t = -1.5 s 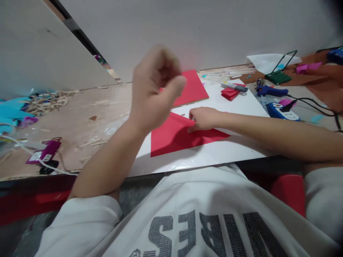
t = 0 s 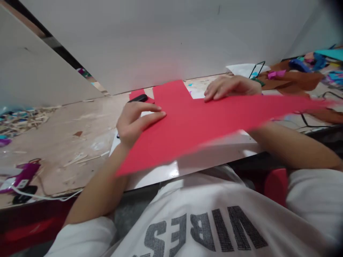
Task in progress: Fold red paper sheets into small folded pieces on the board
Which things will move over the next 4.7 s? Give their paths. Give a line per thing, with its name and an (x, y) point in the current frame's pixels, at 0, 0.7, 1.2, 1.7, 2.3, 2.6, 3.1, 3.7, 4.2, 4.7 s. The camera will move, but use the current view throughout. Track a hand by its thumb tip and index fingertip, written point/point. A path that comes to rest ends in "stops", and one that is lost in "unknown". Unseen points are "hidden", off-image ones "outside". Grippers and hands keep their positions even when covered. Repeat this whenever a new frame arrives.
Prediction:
red paper sheet: (196, 127) (195, 166) (185, 152) (181, 148) (181, 149) (179, 148) (181, 146) (181, 148) stops
left hand: (156, 116)/(160, 114) (172, 181)/(181, 174) (164, 173)/(174, 167) (167, 160)/(160, 148) (161, 160)/(167, 157) (161, 163)/(167, 165) (160, 166)/(164, 165) (166, 162)/(164, 167) (165, 162)/(165, 168) (166, 165)/(166, 169)
right hand: (233, 99)/(214, 98) (228, 162)/(219, 164) (225, 160)/(213, 160) (209, 140)/(207, 140) (200, 159)/(191, 157) (206, 151)/(191, 146) (206, 139)/(203, 128) (206, 139)/(206, 133) (206, 141)/(206, 142) (207, 140)/(204, 143)

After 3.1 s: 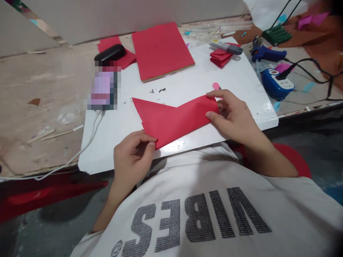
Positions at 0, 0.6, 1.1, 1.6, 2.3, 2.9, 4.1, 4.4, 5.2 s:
red paper sheet: (174, 120) (174, 123) (172, 123) (171, 123) (168, 124) (169, 121) (175, 119) (173, 119) (175, 116)
small pink utility knife: (217, 88) (217, 88) (217, 88) (217, 88) (217, 88) (217, 88) (217, 88) (217, 88) (219, 95)
left hand: (150, 143)/(155, 143) (156, 139)/(154, 145) (155, 139)/(155, 145) (157, 142)/(157, 147) (202, 153)/(207, 131) (196, 150)/(200, 127) (163, 152)/(159, 128) (139, 151)/(136, 127) (187, 160)/(199, 135)
right hand: (205, 112)/(203, 98) (206, 113)/(205, 105) (205, 115)/(204, 116) (206, 114)/(202, 118) (206, 114)/(202, 118) (203, 132)/(196, 130) (205, 134)/(201, 124) (201, 129)/(200, 123) (206, 91)/(207, 85)

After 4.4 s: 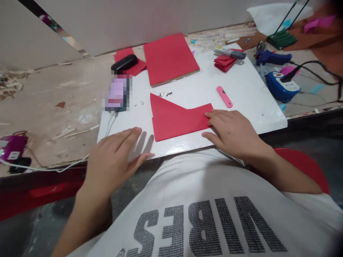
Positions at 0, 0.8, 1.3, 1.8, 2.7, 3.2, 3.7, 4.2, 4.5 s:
red paper sheet: (178, 120) (180, 117) (185, 116) (189, 118) stops
small pink utility knife: (225, 96) (224, 99) (224, 100) (200, 108) (210, 82) (203, 106) (199, 121) (196, 134) (196, 138)
left hand: (146, 149)/(144, 126) (191, 159)/(203, 136) (196, 108)/(199, 93) (197, 117)/(196, 98) (199, 120)/(196, 98) (195, 115)/(196, 99) stops
right hand: (205, 130)/(204, 124) (211, 94)/(211, 88) (226, 101)/(221, 102) (205, 108)/(203, 111) (212, 83)/(214, 86) (206, 107)/(208, 110) (204, 121)/(210, 125) (202, 134)/(209, 139) (200, 138)/(209, 144)

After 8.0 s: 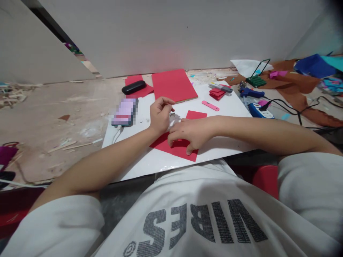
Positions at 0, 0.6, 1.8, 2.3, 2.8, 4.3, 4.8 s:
red paper sheet: (181, 141) (193, 143) (199, 151) (197, 149) (199, 150) (194, 130) (189, 139)
left hand: (171, 106)/(171, 104) (189, 120)/(190, 121) (201, 136)/(208, 122) (200, 135)/(206, 123) (201, 135)/(206, 124) (188, 95)/(178, 104) unknown
right hand: (187, 152)/(174, 148) (215, 145)/(215, 153) (222, 127)/(217, 128) (222, 130)/(221, 130) (222, 126)/(221, 127) (215, 107)/(214, 97) (202, 113)/(198, 113)

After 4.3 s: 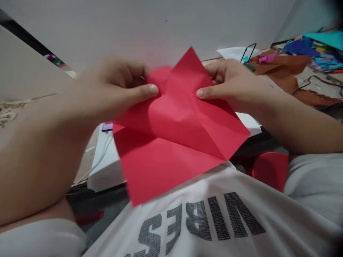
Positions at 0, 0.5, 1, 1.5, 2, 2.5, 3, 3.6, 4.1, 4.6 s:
red paper sheet: (177, 128) (182, 137) (185, 140) (185, 156) (183, 155) (184, 153) (186, 149) stops
right hand: (193, 102)/(192, 90) (191, 109)/(188, 110) (192, 111)/(186, 111) (187, 112)/(185, 111) (191, 114)/(188, 114) (192, 113)/(187, 110) (191, 110)/(188, 111) (198, 107)/(192, 109) (198, 107)/(193, 109) (201, 110)/(193, 111)

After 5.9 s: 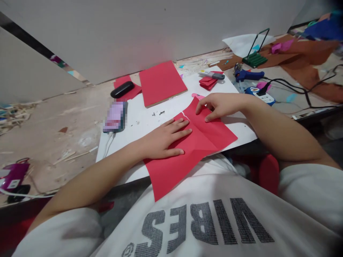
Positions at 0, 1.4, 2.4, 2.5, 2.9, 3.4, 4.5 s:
red paper sheet: (189, 143) (176, 132) (176, 132) (175, 133) (175, 133) (173, 134) (168, 136)
left hand: (185, 153)/(191, 132) (184, 142)/(181, 122) (183, 140)/(186, 130) (183, 140)/(186, 129) (182, 140)/(186, 130) (183, 140)/(187, 138) (184, 152)/(192, 147)
right hand: (204, 121)/(197, 115) (192, 112)/(188, 111) (196, 116)/(193, 115) (196, 117)/(194, 118) (199, 119)/(196, 120) (197, 127)/(200, 126) (205, 136)/(203, 131)

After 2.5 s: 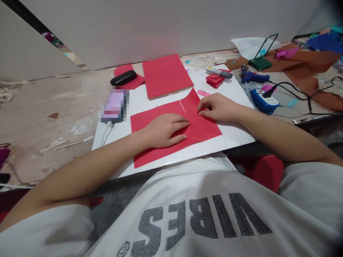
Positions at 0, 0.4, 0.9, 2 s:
red paper sheet: (178, 128) (178, 128) (176, 130) (171, 131)
left hand: (186, 136)/(189, 126) (186, 136)/(189, 126) (187, 136)/(190, 134) (187, 148)/(195, 143)
right hand: (201, 115)/(198, 115) (203, 117)/(200, 117) (201, 124)/(204, 123) (209, 133)/(207, 128)

